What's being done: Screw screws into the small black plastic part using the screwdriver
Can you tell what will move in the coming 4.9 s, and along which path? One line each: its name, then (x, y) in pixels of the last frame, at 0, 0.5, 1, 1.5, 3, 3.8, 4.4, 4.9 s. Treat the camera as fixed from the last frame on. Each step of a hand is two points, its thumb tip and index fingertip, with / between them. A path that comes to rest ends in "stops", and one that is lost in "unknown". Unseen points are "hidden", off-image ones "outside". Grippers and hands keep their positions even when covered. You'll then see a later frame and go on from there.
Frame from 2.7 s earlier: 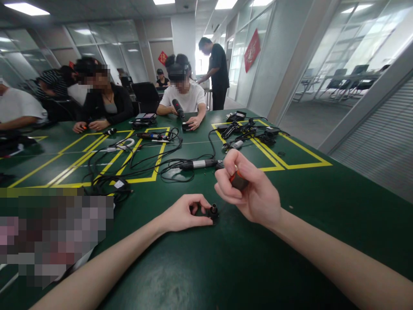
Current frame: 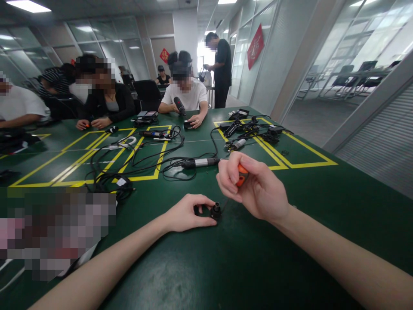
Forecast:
right hand: (236, 157)/(239, 182) (239, 164)/(239, 180) (240, 165)/(239, 178) (240, 163)/(239, 174) (247, 156)/(240, 179) (243, 165)/(237, 179) (240, 165)/(235, 182) (240, 162)/(237, 174)

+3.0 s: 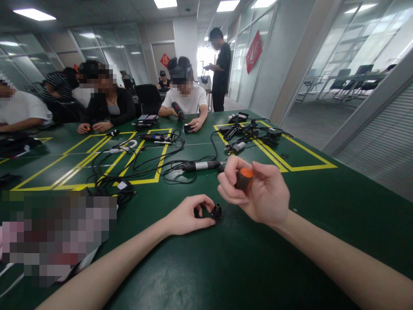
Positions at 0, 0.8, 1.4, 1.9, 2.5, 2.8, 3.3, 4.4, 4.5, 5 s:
right hand: (246, 161)/(240, 183) (243, 169)/(237, 183) (240, 169)/(235, 186) (239, 167)/(237, 179) (238, 163)/(236, 179) (241, 164)/(234, 187) (241, 161)/(236, 182) (240, 164)/(233, 182) (238, 166)/(233, 178) (240, 161)/(233, 179)

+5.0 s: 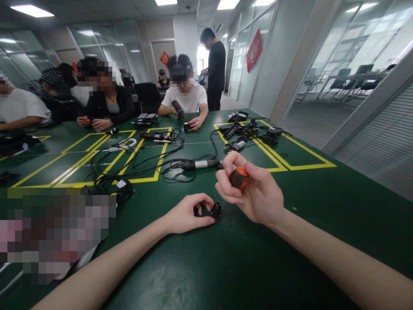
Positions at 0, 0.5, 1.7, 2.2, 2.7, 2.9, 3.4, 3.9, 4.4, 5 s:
right hand: (240, 159)/(233, 177) (240, 156)/(235, 183) (238, 158)/(238, 189) (236, 161)/(234, 188) (236, 161)/(234, 182) (238, 157)/(237, 188) (236, 156)/(236, 183) (235, 157)/(235, 187) (234, 159)/(237, 188) (233, 160)/(233, 186)

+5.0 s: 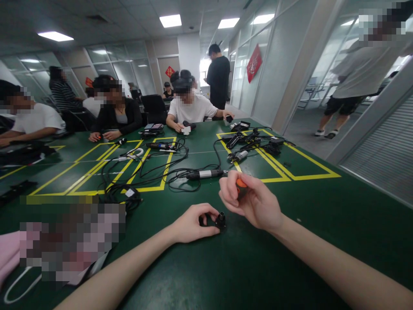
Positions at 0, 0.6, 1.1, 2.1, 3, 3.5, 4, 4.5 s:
right hand: (236, 174)/(237, 198) (238, 178)/(235, 198) (239, 175)/(235, 190) (244, 171)/(236, 190) (239, 172)/(237, 194) (242, 176)/(238, 192) (245, 172)/(237, 190) (242, 169)/(237, 196)

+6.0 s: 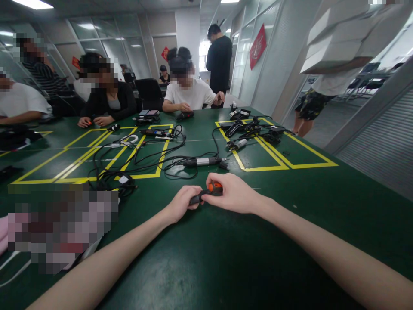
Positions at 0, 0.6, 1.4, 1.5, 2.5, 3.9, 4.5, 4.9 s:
orange and black screwdriver: (216, 188) (217, 187) (225, 183) (228, 181) (231, 169) (227, 166) (227, 169) (226, 170)
small black plastic part: (199, 197) (200, 198) (205, 192) (207, 194) (213, 199) stops
left hand: (201, 189)/(200, 204) (202, 190)/(202, 203) (213, 199)/(211, 192) (213, 204)/(212, 193) (200, 202)/(215, 193) (213, 206)/(217, 196) stops
right hand: (203, 198)/(210, 192) (210, 197)/(211, 193) (223, 193)/(217, 189) (223, 191)/(219, 186) (225, 164)/(228, 169) (217, 181)/(219, 183) (218, 188)/(215, 183) (219, 188)/(214, 180)

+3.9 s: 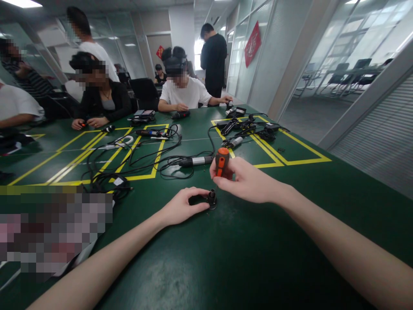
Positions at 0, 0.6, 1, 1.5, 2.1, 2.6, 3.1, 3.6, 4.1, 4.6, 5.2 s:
right hand: (211, 181)/(213, 183) (213, 187)/(210, 182) (213, 188)/(209, 179) (208, 189)/(210, 185) (214, 189)/(208, 181) (213, 192)/(209, 181) (215, 188)/(210, 181) (212, 185)/(211, 180) stops

